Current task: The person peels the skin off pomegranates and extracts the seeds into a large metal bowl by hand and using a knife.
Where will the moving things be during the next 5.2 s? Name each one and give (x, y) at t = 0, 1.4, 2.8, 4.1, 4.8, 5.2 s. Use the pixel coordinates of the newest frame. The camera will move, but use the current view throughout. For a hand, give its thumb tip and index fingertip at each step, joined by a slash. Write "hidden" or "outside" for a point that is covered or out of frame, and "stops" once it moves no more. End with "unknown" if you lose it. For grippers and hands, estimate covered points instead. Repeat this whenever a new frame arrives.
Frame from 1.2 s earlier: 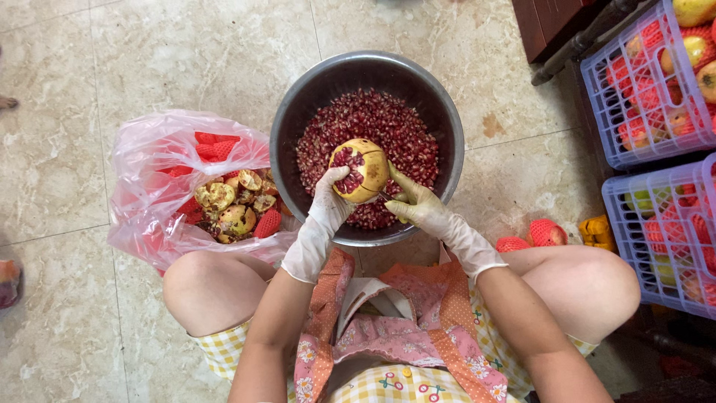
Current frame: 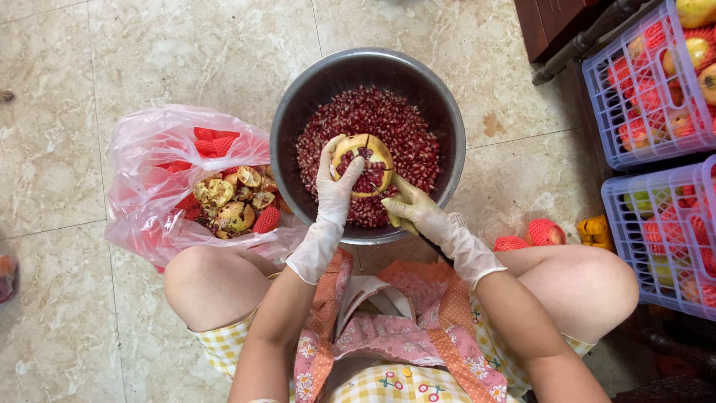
scored yellow pomegranate: (361, 166) (362, 170) (361, 167) (364, 161) (357, 171) (374, 175)
black-handled knife: hidden (422, 242) (424, 241) (420, 242) (407, 240) (401, 239)
left hand: (358, 161)/(343, 139) (359, 163)/(348, 141) (359, 166)/(344, 142) (355, 165)/(337, 146) (338, 156)/(352, 155) (374, 167)/(358, 151)
right hand: (385, 202)/(382, 171) (389, 202)/(377, 188) (390, 201)/(380, 175) (390, 199)/(380, 177) (381, 210)/(385, 176) (383, 165)/(386, 153)

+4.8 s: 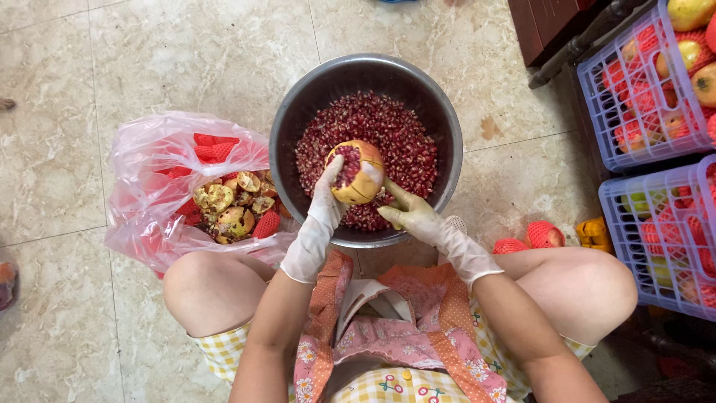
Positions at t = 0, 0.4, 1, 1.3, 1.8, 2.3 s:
scored yellow pomegranate: (356, 171) (373, 175) (366, 179) (369, 183) (352, 148) (365, 136)
black-handled knife: (407, 239) (400, 238) (406, 234) (417, 231) (423, 216) (416, 145)
left hand: (337, 157)/(350, 155) (372, 167)/(357, 152) (357, 160)/(355, 157) (354, 162)/(356, 155) (343, 142)/(326, 126) (359, 162)/(339, 119)
right hand: (379, 210)/(384, 176) (381, 165)/(385, 153) (370, 165)/(377, 164) (371, 167)/(377, 147) (438, 137)/(418, 150) (428, 144)/(420, 135)

